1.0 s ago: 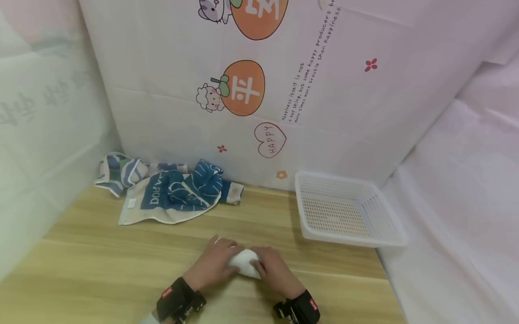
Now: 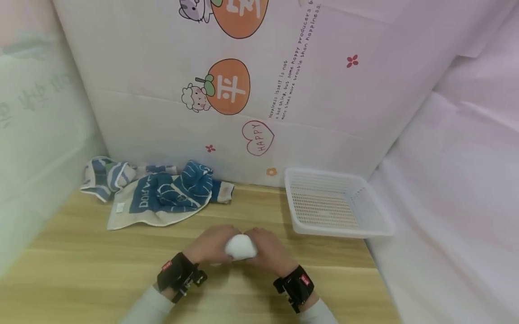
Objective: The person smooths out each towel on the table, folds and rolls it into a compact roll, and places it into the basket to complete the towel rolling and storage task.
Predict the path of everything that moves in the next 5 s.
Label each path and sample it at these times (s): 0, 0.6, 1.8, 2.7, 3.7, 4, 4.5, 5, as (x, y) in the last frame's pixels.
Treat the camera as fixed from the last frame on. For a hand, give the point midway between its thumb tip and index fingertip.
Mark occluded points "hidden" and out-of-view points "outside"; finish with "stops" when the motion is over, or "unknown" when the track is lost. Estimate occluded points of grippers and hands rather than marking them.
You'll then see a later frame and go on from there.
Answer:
white towel: (241, 247) (297, 206) (301, 200) stops
blue and cream Doraemon towel: (169, 196) (169, 196) (169, 196) (171, 194) (195, 230) (206, 240) (234, 270) (240, 258)
left hand: (241, 250) (287, 196) (306, 227) (208, 208) (229, 267) (242, 254) (240, 253) (214, 227)
right hand: (249, 250) (305, 215) (307, 206) (283, 193) (226, 246) (241, 249) (267, 245) (281, 254)

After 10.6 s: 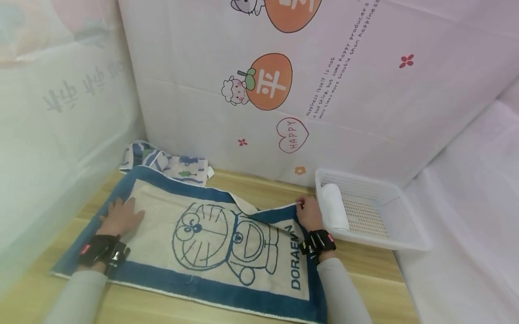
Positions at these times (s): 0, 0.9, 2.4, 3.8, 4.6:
blue and cream Doraemon towel: (207, 242) (206, 240) (209, 235) (210, 225) (210, 230)
left hand: (143, 205) (142, 205) (136, 159) (99, 208) (102, 240)
right hand: (300, 204) (287, 213) (298, 204) (316, 250) (314, 270)

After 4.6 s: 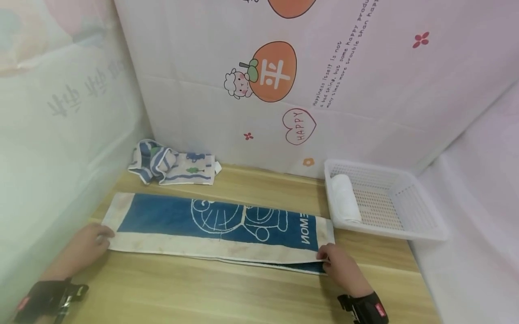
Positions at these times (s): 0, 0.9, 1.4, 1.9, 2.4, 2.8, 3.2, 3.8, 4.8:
blue and cream Doraemon towel: (219, 227) (221, 229) (220, 230) (217, 228) (214, 230) (230, 234) (247, 236) (247, 228) (276, 235)
left hand: (115, 239) (119, 232) (113, 229) (103, 219) (127, 184) (199, 191) (246, 233) (248, 240) (247, 245)
right hand: (325, 263) (320, 274) (297, 269) (290, 269) (274, 257) (254, 223) (246, 232) (262, 214) (334, 230)

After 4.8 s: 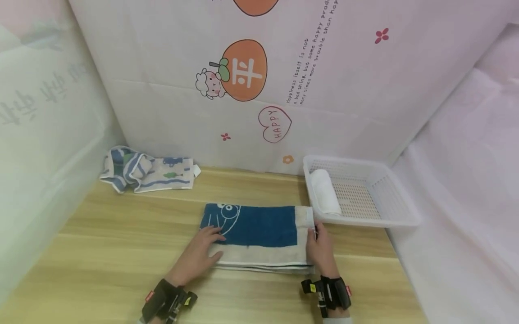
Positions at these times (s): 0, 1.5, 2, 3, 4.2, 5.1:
blue and cream Doraemon towel: (258, 235) (248, 245) (248, 235) (247, 222) (245, 221) (242, 228)
left hand: (228, 247) (226, 240) (228, 247) (239, 265) (241, 253) (236, 271)
right hand: (315, 225) (277, 245) (266, 230) (252, 272) (251, 268) (244, 266)

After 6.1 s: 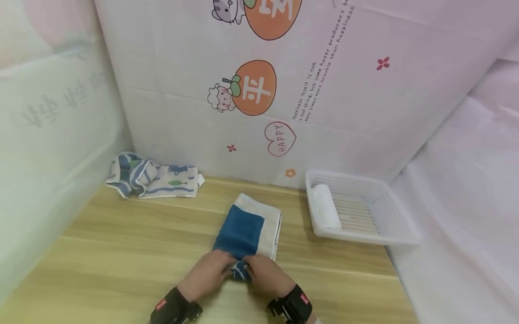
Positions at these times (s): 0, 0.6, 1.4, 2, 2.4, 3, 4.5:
blue and cream Doraemon towel: (247, 243) (249, 238) (245, 242) (244, 236) (242, 233) (241, 242) (246, 248)
left hand: (239, 270) (244, 258) (242, 250) (241, 245) (242, 232) (241, 243) (248, 245)
right hand: (247, 267) (255, 261) (256, 256) (254, 243) (253, 239) (248, 242) (257, 250)

